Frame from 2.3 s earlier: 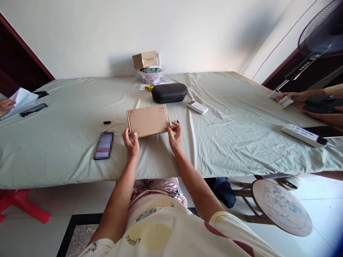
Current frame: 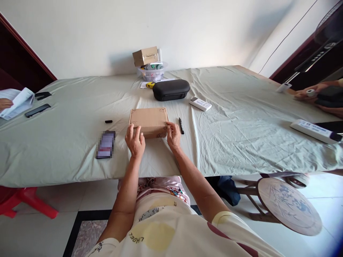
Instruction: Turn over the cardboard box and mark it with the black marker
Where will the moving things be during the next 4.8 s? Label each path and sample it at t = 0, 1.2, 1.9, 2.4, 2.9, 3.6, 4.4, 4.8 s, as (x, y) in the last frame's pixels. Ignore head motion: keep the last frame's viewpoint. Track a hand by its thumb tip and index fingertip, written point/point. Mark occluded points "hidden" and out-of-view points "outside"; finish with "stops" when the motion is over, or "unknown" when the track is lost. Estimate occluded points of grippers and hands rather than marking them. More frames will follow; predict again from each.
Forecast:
left hand: (141, 133)/(140, 127) (149, 135)/(129, 130) (137, 134)/(130, 131) (135, 135)/(134, 131) (137, 135)/(135, 132) (137, 137)/(133, 132) (139, 136)/(129, 130) (148, 137)/(132, 130)
right hand: (168, 125)/(165, 123) (154, 132)/(169, 121) (171, 126)/(172, 122) (165, 126)/(165, 124) (162, 127)/(166, 119) (166, 130)/(167, 128) (165, 129)/(166, 127) (157, 132)/(168, 126)

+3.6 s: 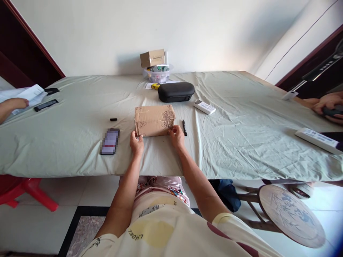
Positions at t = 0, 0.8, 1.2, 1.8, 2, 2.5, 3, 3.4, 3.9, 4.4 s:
brown cardboard box: (154, 120) (151, 119) (154, 119) (152, 119) (153, 118) (153, 117) (164, 107) (164, 108) (161, 114) (160, 109)
left hand: (140, 136)/(137, 131) (143, 135)/(133, 129) (152, 136)/(136, 129) (143, 134)/(133, 128) (140, 135)/(134, 129) (140, 135)/(137, 127) (154, 114)/(155, 108) (147, 114)/(151, 109) stops
right hand: (169, 130)/(171, 129) (168, 130)/(169, 127) (160, 132)/(172, 127) (166, 131)/(170, 127) (171, 130)/(170, 127) (167, 134)/(164, 134) (165, 134)/(161, 134) (173, 129)/(170, 128) (178, 126)/(180, 120) (161, 124)/(159, 111)

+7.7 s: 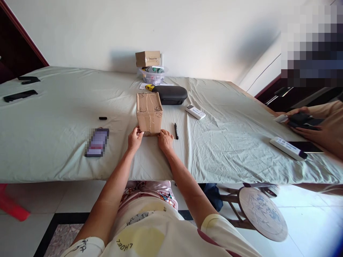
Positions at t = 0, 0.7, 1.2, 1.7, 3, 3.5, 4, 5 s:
brown cardboard box: (150, 114) (149, 114) (148, 114) (148, 114) (153, 113) (153, 113) (154, 113) (157, 111)
smartphone with lit screen: (98, 142) (98, 142) (98, 142) (98, 142) (98, 142) (98, 142) (99, 139) (104, 139)
left hand: (143, 131)/(141, 128) (140, 130)/(138, 129) (141, 130)/(137, 130) (142, 131)/(139, 131) (143, 113)/(140, 105) (134, 125)/(131, 118) (106, 143)/(90, 145) (113, 144)/(96, 141)
right hand: (159, 136)/(156, 133) (155, 135)/(154, 136) (154, 134)/(155, 136) (155, 135)/(156, 135) (157, 135)/(158, 136) (161, 135)/(159, 135) (163, 134)/(160, 132) (174, 124)/(171, 125)

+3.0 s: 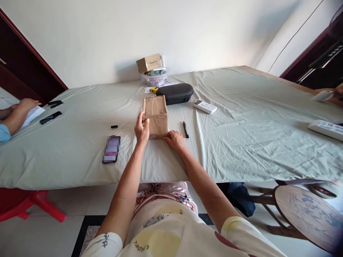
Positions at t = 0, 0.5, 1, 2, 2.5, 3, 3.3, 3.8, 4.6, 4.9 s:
smartphone with lit screen: (111, 149) (111, 149) (112, 147) (116, 146) (153, 135) (154, 136) (132, 133) (113, 145) stops
left hand: (147, 118)/(144, 111) (142, 130)/(138, 124) (119, 150)/(105, 153) (125, 150)/(110, 149) (163, 144)/(142, 136) (164, 143)/(143, 138) (144, 141)/(124, 136) (120, 150)/(109, 149) (150, 117)/(148, 110) (139, 126)/(136, 120)
right hand: (165, 137)/(167, 138) (170, 136)/(169, 137) (172, 135)/(169, 134) (180, 124)/(178, 125) (165, 164)/(158, 162) (162, 156)/(159, 156) (165, 148)/(156, 145) (175, 127)/(173, 128) (167, 135)/(168, 133) (171, 129)/(172, 128)

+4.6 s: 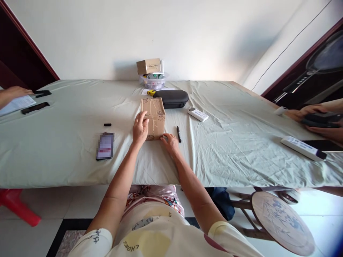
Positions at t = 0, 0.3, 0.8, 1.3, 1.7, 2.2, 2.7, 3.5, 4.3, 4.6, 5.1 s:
brown cardboard box: (153, 118) (150, 119) (151, 129) (150, 127) (149, 128) (145, 125) (148, 124) (150, 125) (147, 125) (147, 125) (152, 123)
left hand: (147, 118)/(146, 111) (134, 126)/(132, 120) (134, 137)/(133, 134) (155, 133)/(141, 127) (148, 133)/(141, 127) (151, 137)/(150, 131) (151, 138)/(150, 131) (145, 137)/(146, 130) (139, 135)/(138, 132) (138, 135)/(138, 133) (143, 137)/(141, 133)
right hand: (161, 138)/(162, 136) (165, 132)/(167, 130) (168, 131)/(170, 133) (159, 134)/(168, 132) (170, 133)/(168, 133) (155, 140)/(151, 138) (161, 138)/(156, 134) (170, 133)/(170, 129) (161, 136)/(165, 139) (161, 141)/(164, 142) (171, 133)/(171, 134)

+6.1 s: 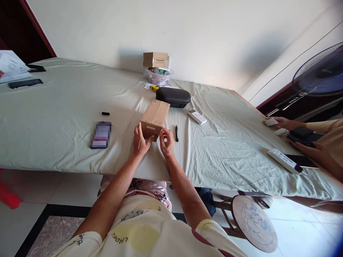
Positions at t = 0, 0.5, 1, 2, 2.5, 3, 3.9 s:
left hand: (153, 135)/(140, 123) (155, 133)/(148, 123) (149, 125)/(146, 120) (151, 133)/(144, 121) (139, 128)/(137, 115) (145, 131)/(136, 117) (136, 130)/(126, 115)
right hand: (161, 134)/(160, 127) (160, 134)/(160, 128) (160, 133)/(159, 127) (152, 137)/(149, 128) (171, 130)/(177, 121) (167, 131)/(176, 122) (165, 134)/(167, 129)

